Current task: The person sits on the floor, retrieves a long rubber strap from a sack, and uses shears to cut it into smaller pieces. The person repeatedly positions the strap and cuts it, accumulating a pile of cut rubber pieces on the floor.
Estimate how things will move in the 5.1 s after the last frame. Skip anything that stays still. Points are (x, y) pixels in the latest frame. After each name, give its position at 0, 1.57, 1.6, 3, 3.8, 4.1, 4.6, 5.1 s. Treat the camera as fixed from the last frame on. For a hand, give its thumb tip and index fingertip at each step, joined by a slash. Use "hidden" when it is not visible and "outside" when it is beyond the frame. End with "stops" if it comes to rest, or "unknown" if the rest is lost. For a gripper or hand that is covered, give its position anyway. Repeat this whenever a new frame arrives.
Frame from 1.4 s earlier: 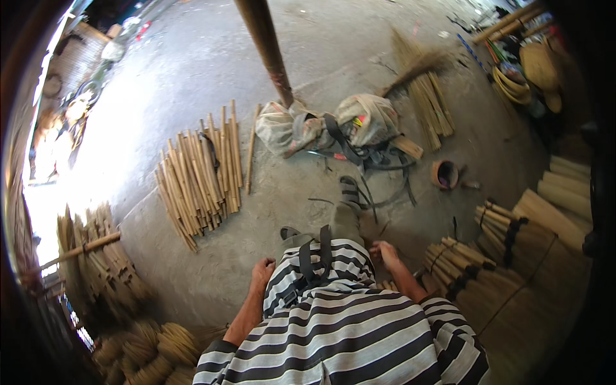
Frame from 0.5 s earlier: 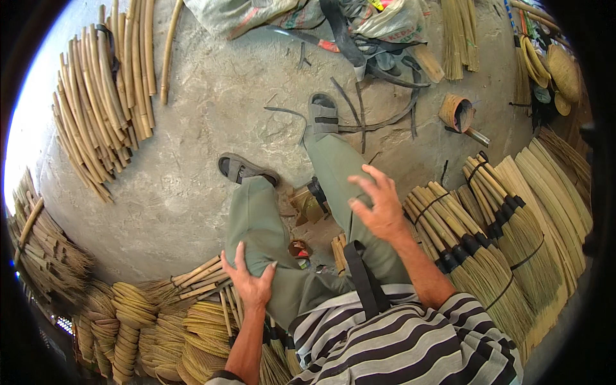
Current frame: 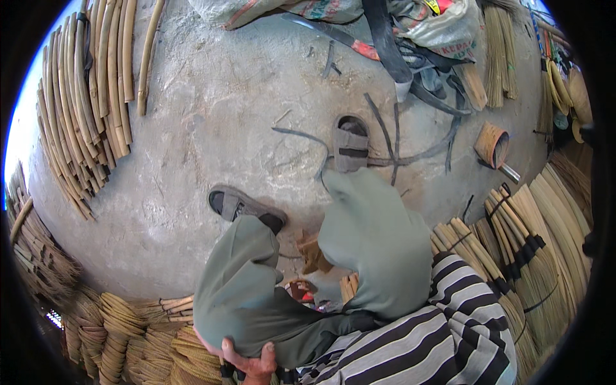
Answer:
cream woven sack with orange stripe: (265, 8) (265, 8) (265, 8) (265, 8) (265, 8) (265, 8) outside (277, 69)
wooden block: (473, 87) (473, 87) (473, 87) (440, 141) stops
long wide rubber strap: (383, 43) (383, 43) (383, 43) (383, 43) (347, 31) (340, 45) (344, 64) (344, 64)
short gray rubber piece: hidden outside outside outside outside outside outside (263, 93)
long narrow rubber strip: (424, 154) (424, 154) (424, 154) (406, 131) (392, 127) stops
left hand: (270, 345)/(222, 337) (272, 234)/(237, 216) (272, 228)/(239, 209) (260, 197)/(260, 190) (263, 181)/(263, 177) (265, 184)/(267, 180) (270, 183)/(271, 177) (266, 165)/(258, 151)
right hand: (366, 212)/(363, 203) (398, 138)/(398, 131) (403, 133)/(402, 127) (435, 152)/(451, 143) (344, 133)/(346, 128) (343, 154)/(345, 144) outside (243, 191)/(236, 178)

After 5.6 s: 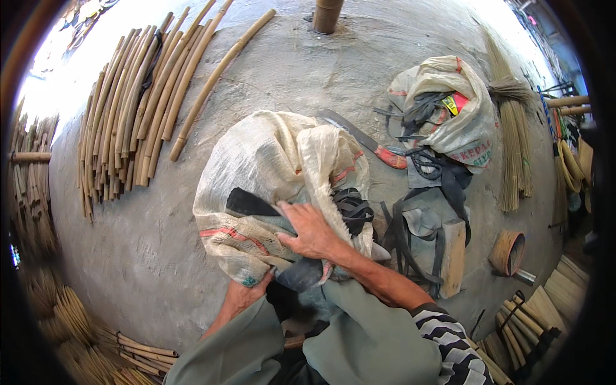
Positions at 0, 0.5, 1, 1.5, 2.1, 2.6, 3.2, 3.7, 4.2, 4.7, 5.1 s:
cream woven sack with orange stripe: (279, 188) (258, 185) (261, 195) (268, 194) (171, 322) (190, 302) (124, 278) (106, 356) (172, 309) stops
black-handled shears: (420, 160) (420, 160) (420, 160) (420, 160) (420, 160) (420, 160) (420, 160) (420, 160) (413, 156) (417, 245) (414, 252)
long wide rubber strap: (300, 274) (328, 252) (353, 252) stops
short gray rubber piece: (252, 204) (444, 205) (425, 221) hidden hidden hidden hidden hidden hidden hidden hidden
left hand: (271, 271)/(270, 260) (157, 231)/(163, 219) (145, 249)/(131, 240) (193, 239)/(191, 222) (112, 369)/(90, 349) (206, 316)/(170, 267) (55, 301)/(54, 286) (132, 293)/(127, 286) (124, 297)/(115, 291) (137, 285)/(126, 270) (234, 270)/(236, 244)
right hand: (284, 232)/(283, 202) (428, 222)/(425, 217) (378, 208)/(384, 193) (372, 177)/(367, 174) (536, 324)/(570, 286) unknown

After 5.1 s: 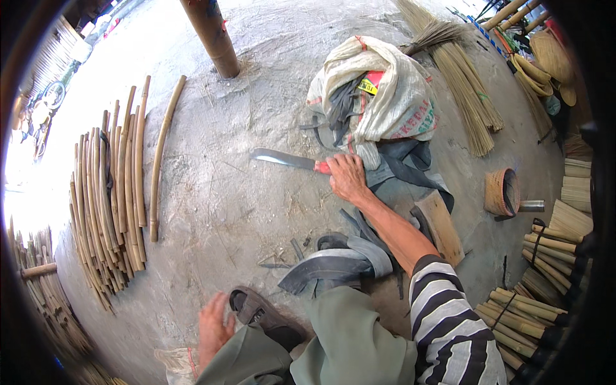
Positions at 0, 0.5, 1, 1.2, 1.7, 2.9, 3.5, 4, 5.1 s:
white woven sack with red and green lettering: (373, 94) (373, 94) (365, 100) (377, 104) (460, 207) (343, 195) (334, 217) (361, 226) (333, 228)
red-handled machete: (303, 164) (356, 215) (361, 218) (361, 218) (361, 218) hidden hidden hidden hidden
red and yellow packet: (372, 83) (372, 83) (369, 84) hidden hidden (331, 170) (330, 168) (417, 212) hidden
left hand: (232, 317)/(225, 295) (263, 314)/(260, 298) (246, 309)/(244, 293) (221, 267)/(222, 250) (303, 145)/(306, 161) (247, 142)/(266, 128) (252, 168)/(280, 150) (281, 213)/(295, 182) (278, 151)/(308, 137)
right hand: (332, 175)/(330, 161) (381, 226)/(378, 209) (409, 140)/(407, 135) (458, 175)/(450, 169) (407, 352)/(385, 344) (335, 220)/(333, 211) (346, 180)/(357, 169) (432, 236)/(436, 221) (343, 212)/(340, 180)

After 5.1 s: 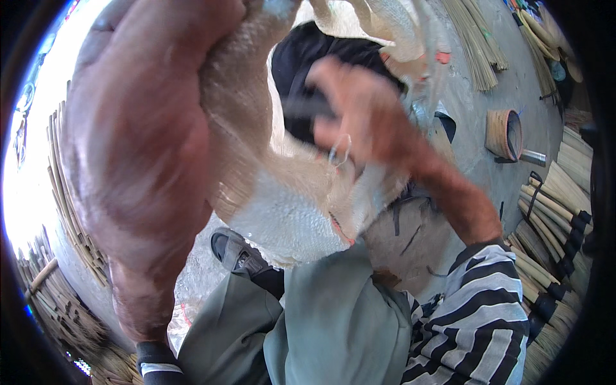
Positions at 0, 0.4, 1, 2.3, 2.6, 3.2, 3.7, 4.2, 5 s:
white woven sack with red and green lettering: (313, 140) (314, 159) (307, 174) (403, 226) (355, 207) (367, 218) (373, 210) (385, 208) (396, 213)
left hand: outside (177, 29)/(237, 8) (197, 45)/(255, 37) (265, 252)/(303, 134) (145, 149)/(227, 73) (254, 68)/(287, 46) (168, 86)/(235, 44) (185, 47)/(249, 17) (287, 46)/(309, 25)
right hand: (329, 126)/(323, 85) (334, 193)/(320, 166) (336, 229)/(316, 174) (393, 232)/(393, 199) (310, 103)/(310, 80) (370, 195)/(353, 181) (346, 99)/(347, 74) (337, 157)/(324, 145) (318, 208)/(321, 196)

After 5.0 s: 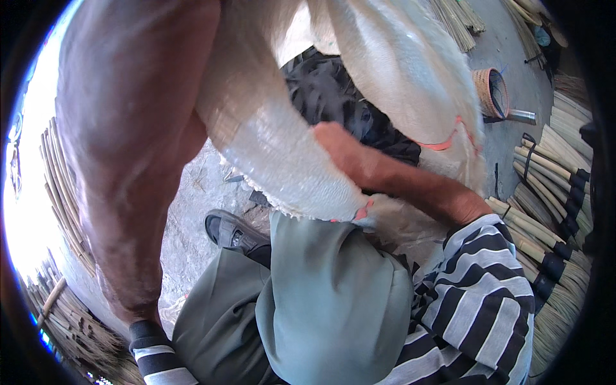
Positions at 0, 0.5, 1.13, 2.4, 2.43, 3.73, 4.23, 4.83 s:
white woven sack with red and green lettering: (342, 125) (318, 122) (318, 113) (379, 148) (384, 148) (297, 108) (292, 102) (315, 114)
metal tools bound with rubber strip: hidden hidden hidden (473, 267) (492, 284) (401, 223) stops
short thin rubber scrap: (439, 240) (439, 240) (439, 240) (439, 240) (439, 240) (439, 240) (439, 244) (424, 237)
left hand: outside (157, 35)/(222, 13) (219, 24)/(279, 14) (264, 75)/(283, 77) (263, 74)/(283, 73) (88, 139)/(93, 116) (101, 131)/(108, 116) (121, 151)/(130, 137)
right hand: (296, 169)/(300, 158) (400, 87)/(396, 66) (359, 62)/(352, 38) (500, 204)/(498, 202) (518, 218)/(513, 212) (451, 222)/(453, 218) (418, 239)/(421, 235) (421, 236)/(427, 234)

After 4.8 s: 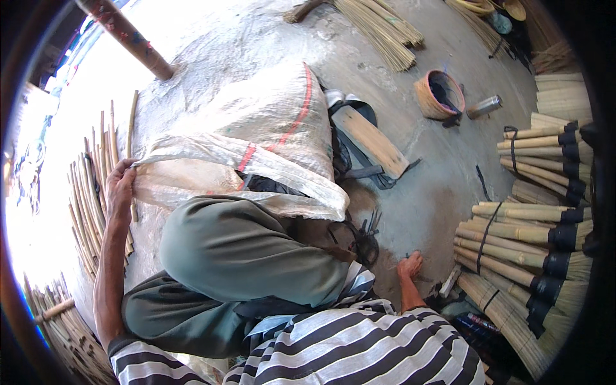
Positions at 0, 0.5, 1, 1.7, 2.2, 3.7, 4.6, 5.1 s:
white woven sack with red and green lettering: (255, 149) (254, 135) (243, 137) (214, 99) (234, 115) (448, 220) (429, 208) (429, 208)
red-handled machete: hidden hidden hidden (285, 156) (285, 156) (285, 156) (275, 151) (294, 168)
short thin rubber scrap: (407, 257) (409, 238) hidden hidden hidden hidden hidden hidden
left hand: (133, 169)/(138, 163) (138, 155)/(144, 150) (138, 159)/(146, 153) (121, 119)/(127, 119) (181, 125)/(183, 127) (153, 192)/(155, 182) (144, 223)/(143, 215) (150, 219)/(151, 211)
right hand: (408, 259)/(413, 255) (408, 209)/(416, 203) (318, 184)/(323, 150) (263, 3)/(256, 1) (189, 146)/(187, 126) (485, 196)/(483, 191) (305, 162)/(303, 150) (315, 196)/(323, 190)

